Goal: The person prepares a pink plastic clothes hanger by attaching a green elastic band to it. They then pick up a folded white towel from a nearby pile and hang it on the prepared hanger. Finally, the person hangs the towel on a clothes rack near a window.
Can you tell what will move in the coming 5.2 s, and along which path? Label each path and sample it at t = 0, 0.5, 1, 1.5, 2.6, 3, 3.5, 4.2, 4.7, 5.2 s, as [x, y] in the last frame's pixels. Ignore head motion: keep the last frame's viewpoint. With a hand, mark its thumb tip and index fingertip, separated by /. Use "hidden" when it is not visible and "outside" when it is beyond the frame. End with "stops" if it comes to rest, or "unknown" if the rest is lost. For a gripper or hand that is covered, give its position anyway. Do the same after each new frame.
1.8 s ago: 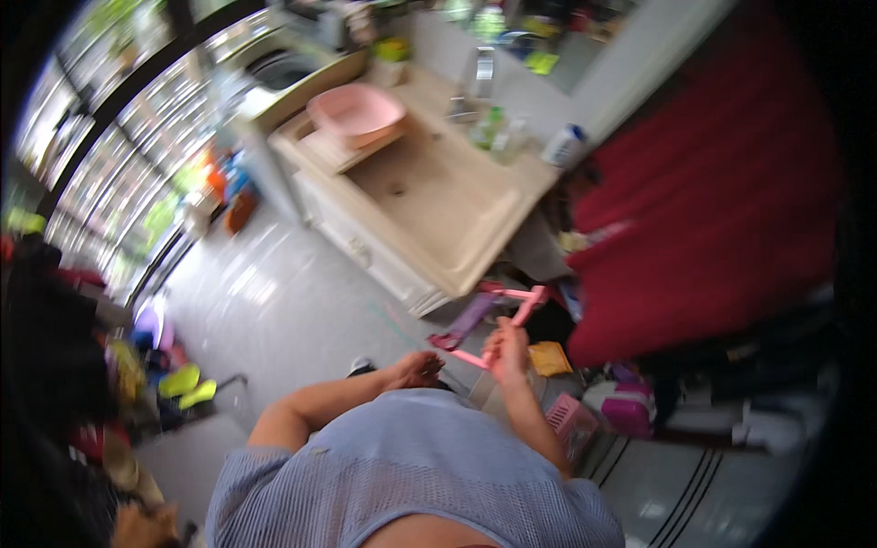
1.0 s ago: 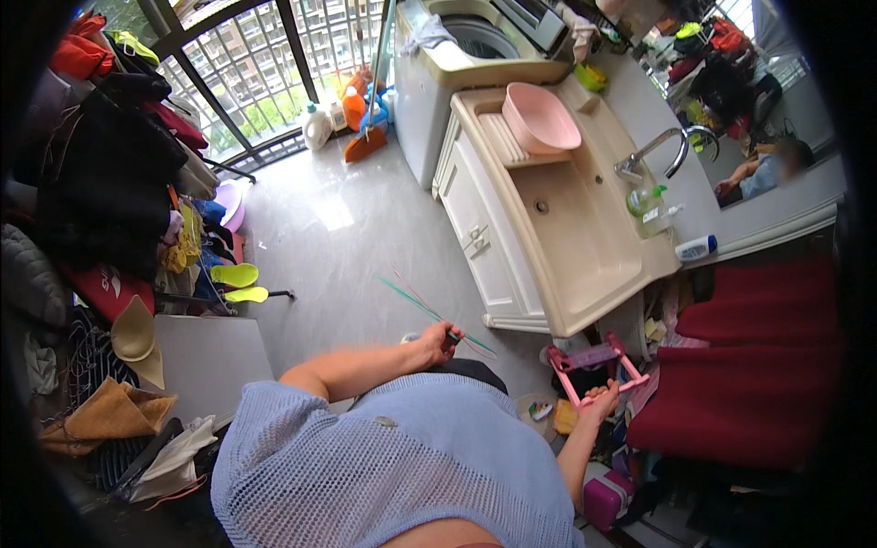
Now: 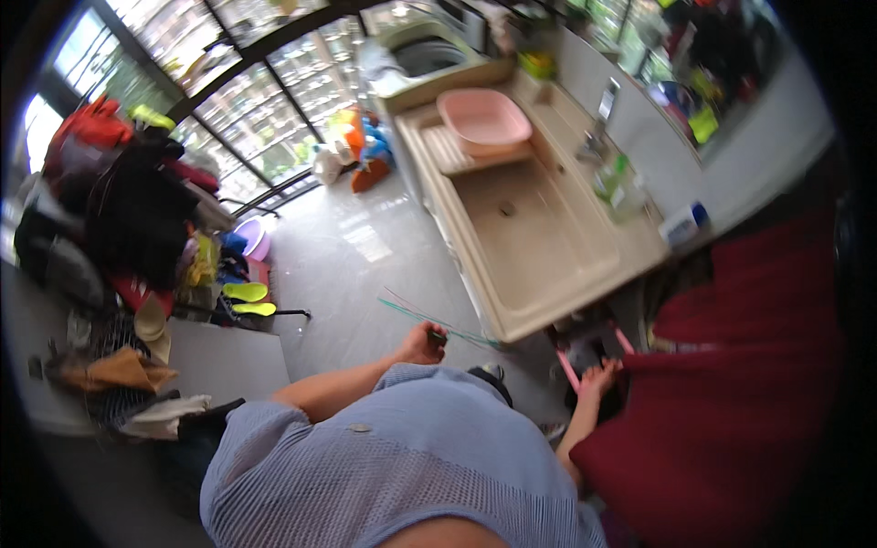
pink plastic folding hanger rack: [592, 356] [582, 333] [573, 340] [585, 342] [587, 358] [582, 362] [570, 400] [550, 421] [541, 411] [541, 387]
green and pink wire hangers: [433, 322] [494, 358] [524, 372] [526, 376] [516, 374] [527, 377] [533, 351] [549, 336] [559, 336] [562, 338]
left hand: [433, 323]/[434, 328] [471, 339]/[472, 345] [517, 357]/[518, 360] [521, 374]/[521, 374] [533, 386]/[539, 386] [521, 380]/[528, 382] [522, 369]/[528, 370] [540, 349]/[545, 353] [548, 355]/[550, 354] [546, 366]/[551, 365]
right hand: [616, 358]/[605, 359] [596, 350]/[586, 359] [589, 341]/[575, 346] [610, 356]/[597, 357] [606, 375]/[591, 377] [601, 389]/[587, 387] [591, 420]/[579, 422] [581, 432]/[569, 444] [567, 421]/[558, 435] [565, 399]/[553, 413]

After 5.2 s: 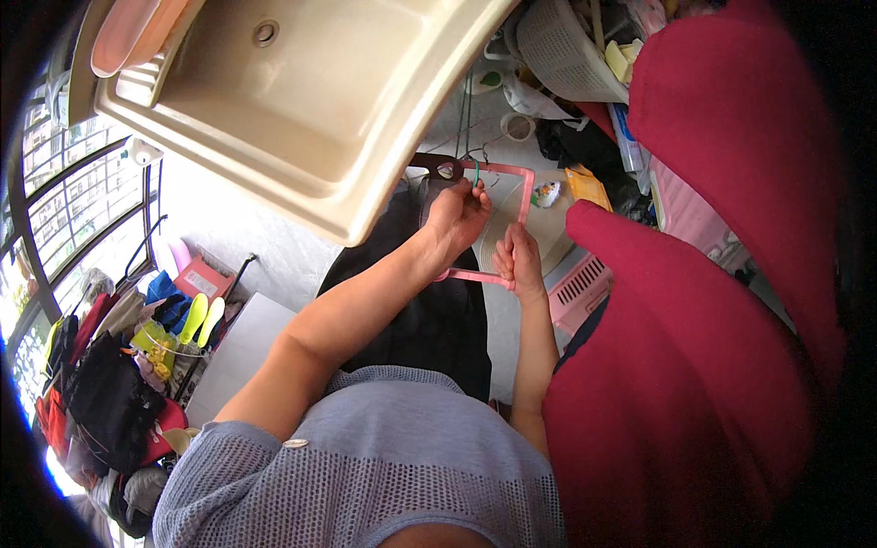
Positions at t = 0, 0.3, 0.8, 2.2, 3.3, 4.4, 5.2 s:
pink plastic folding hanger rack: [476, 222] [473, 207] [472, 200] [477, 177] [471, 130] [455, 124] [464, 113]
green and pink wire hangers: [466, 130] [473, 115] [470, 106] [480, 131] [484, 125] [467, 108] [467, 103]
left hand: [467, 182]/[472, 180] [475, 171]/[479, 168] [479, 173]/[494, 172] [456, 175]/[443, 120] [456, 179]/[488, 154] [414, 104]/[416, 99] [405, 116]/[418, 79]
right hand: [518, 224]/[512, 249] [505, 222]/[507, 244] [508, 219]/[509, 241] [514, 193]/[509, 212] [516, 158]/[506, 176] [503, 146]/[492, 157] [532, 172]/[519, 162]

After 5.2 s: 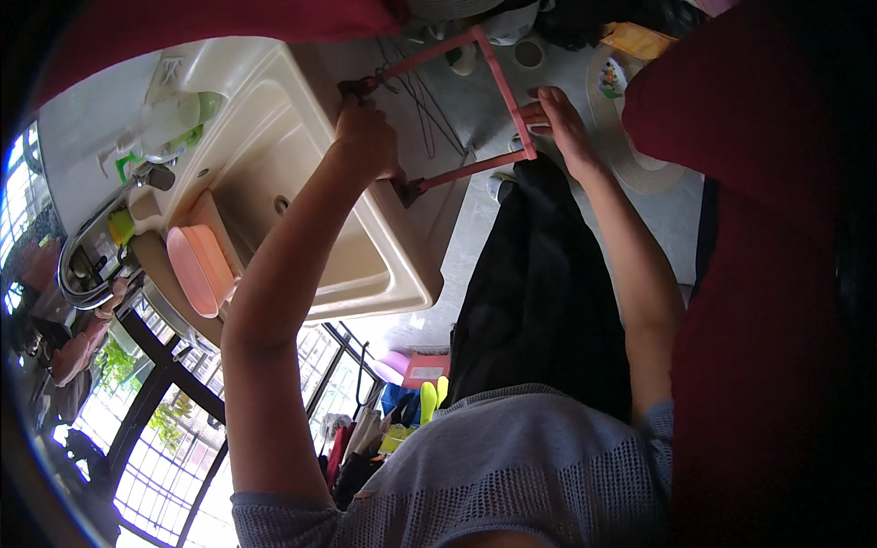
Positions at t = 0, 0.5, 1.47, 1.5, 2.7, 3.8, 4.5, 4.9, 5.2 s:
pink plastic folding hanger rack: [436, 118] [444, 115] [441, 116] [439, 117] [396, 153] [408, 141] [436, 114] [444, 118] [449, 113]
left hand: [397, 173]/[378, 138] [380, 158]/[375, 126] [385, 138]/[382, 128] [385, 138]/[382, 128] [391, 127]/[389, 123] [385, 68]/[406, 83] [389, 154]/[383, 133] [390, 163]/[386, 134] [388, 143]/[385, 136]
right hand: [543, 93]/[533, 94] [548, 140]/[541, 142] [516, 153]/[519, 124] [514, 159]/[518, 127] [429, 254]/[421, 177] [424, 226]/[423, 164] [506, 132]/[511, 116] [516, 115]/[525, 89] [430, 165]/[435, 132]

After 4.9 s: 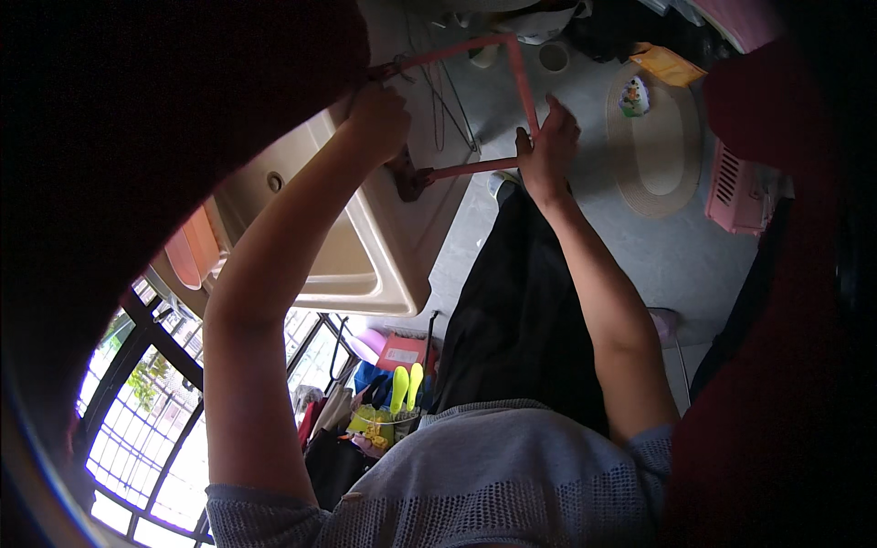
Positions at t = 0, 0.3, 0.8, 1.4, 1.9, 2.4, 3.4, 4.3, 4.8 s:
pink plastic folding hanger rack: [455, 116] [462, 112] [464, 116] [486, 132] [566, 275] [592, 325] [593, 352] [417, 442] [372, 454]
green and pink wire hangers: [444, 107] [438, 98] [422, 93] [451, 135] [488, 195] [517, 147] [590, 296] [395, 406] [350, 408]
left hand: [391, 155]/[391, 125] [392, 134]/[390, 126] [408, 145]/[412, 132] [486, 323]/[497, 303] [521, 255]/[498, 211] [575, 252]/[574, 235] [600, 244]/[601, 228] [377, 403]/[378, 399] [333, 405]/[333, 403]
right hand: [532, 125]/[547, 100] [433, 165]/[444, 131] [410, 160]/[410, 146] [456, 173]/[456, 157] [549, 339]/[547, 286] [531, 451]/[518, 399] [578, 480]/[562, 427] [444, 461]/[451, 440] [421, 476]/[411, 450]

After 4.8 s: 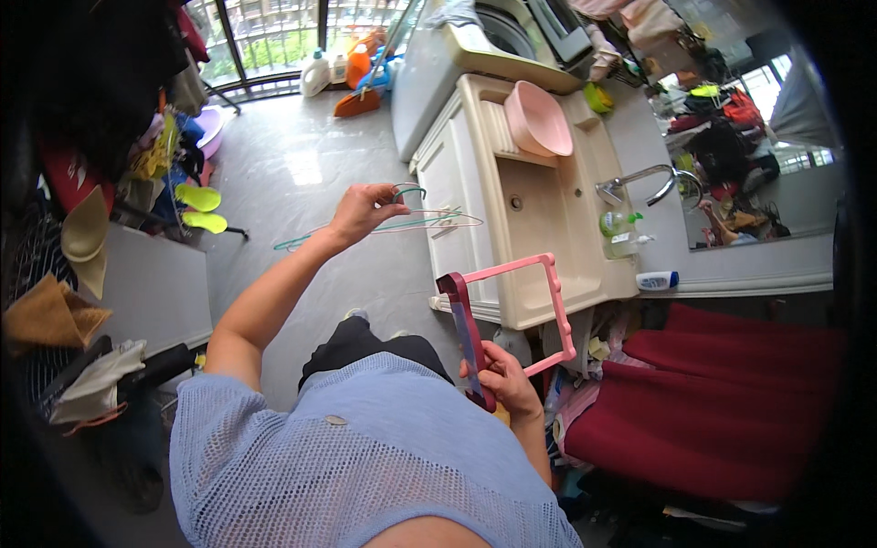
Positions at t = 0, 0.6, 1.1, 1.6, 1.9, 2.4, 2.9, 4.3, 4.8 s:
pink plastic folding hanger rack: [504, 326] [561, 309] [558, 284] [562, 264] [540, 243] [504, 195] [454, 136] [571, 110] [539, 81]
green and pink wire hangers: [384, 223] [501, 220] [496, 245] [492, 204] [408, 157] [399, 116] [360, 92] [505, 71] [516, 118]
left hand: [403, 208]/[399, 204] [492, 195]/[488, 205] [502, 223]/[497, 236] [482, 184]/[484, 197] [429, 156]/[427, 174] [415, 114]/[422, 127] [366, 88]/[376, 80] [512, 102]/[513, 102] [515, 147]/[518, 148]
right hand: [478, 375]/[465, 349] [528, 337]/[522, 312] [526, 310]/[518, 290] [527, 297]/[518, 270] [501, 289]/[492, 260] [462, 247]/[460, 215] [406, 189]/[407, 168] [512, 93]/[534, 90] [485, 58]/[514, 69]

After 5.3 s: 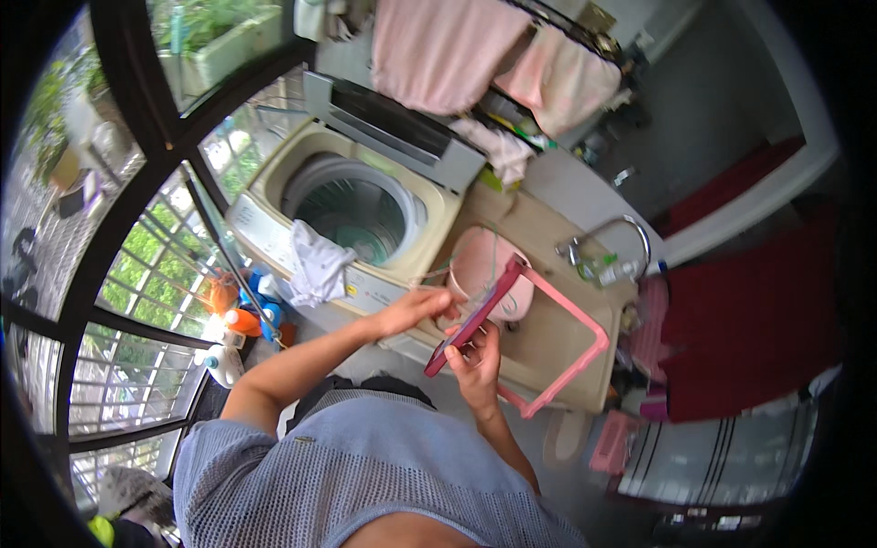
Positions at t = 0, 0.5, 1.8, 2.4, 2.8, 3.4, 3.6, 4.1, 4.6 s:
pink plastic folding hanger rack: [514, 333] [397, 255] [269, 166] [264, 172] [259, 155] [261, 94] [256, 91] [256, 86] [260, 79]
bundled white curtain with green tie: [332, 16] [332, 16] [332, 16] [332, 16] [332, 16] [332, 16] [332, 16] outside outside
left hand: [448, 303]/[461, 303] [343, 294]/[330, 262] [237, 130]/[245, 134] [234, 141]/[246, 138] [230, 112]/[244, 109] [220, 126]/[226, 125] [213, 125]/[213, 118] [217, 120]/[212, 110] [224, 109]/[220, 93]
right hand: [447, 348]/[471, 318] [346, 268]/[350, 241] [307, 171]/[315, 172] [298, 165]/[312, 155] [296, 166]/[297, 164] [295, 99]/[303, 94] [310, 74]/[326, 74] [322, 5]/outside [352, 17]/[343, 17]

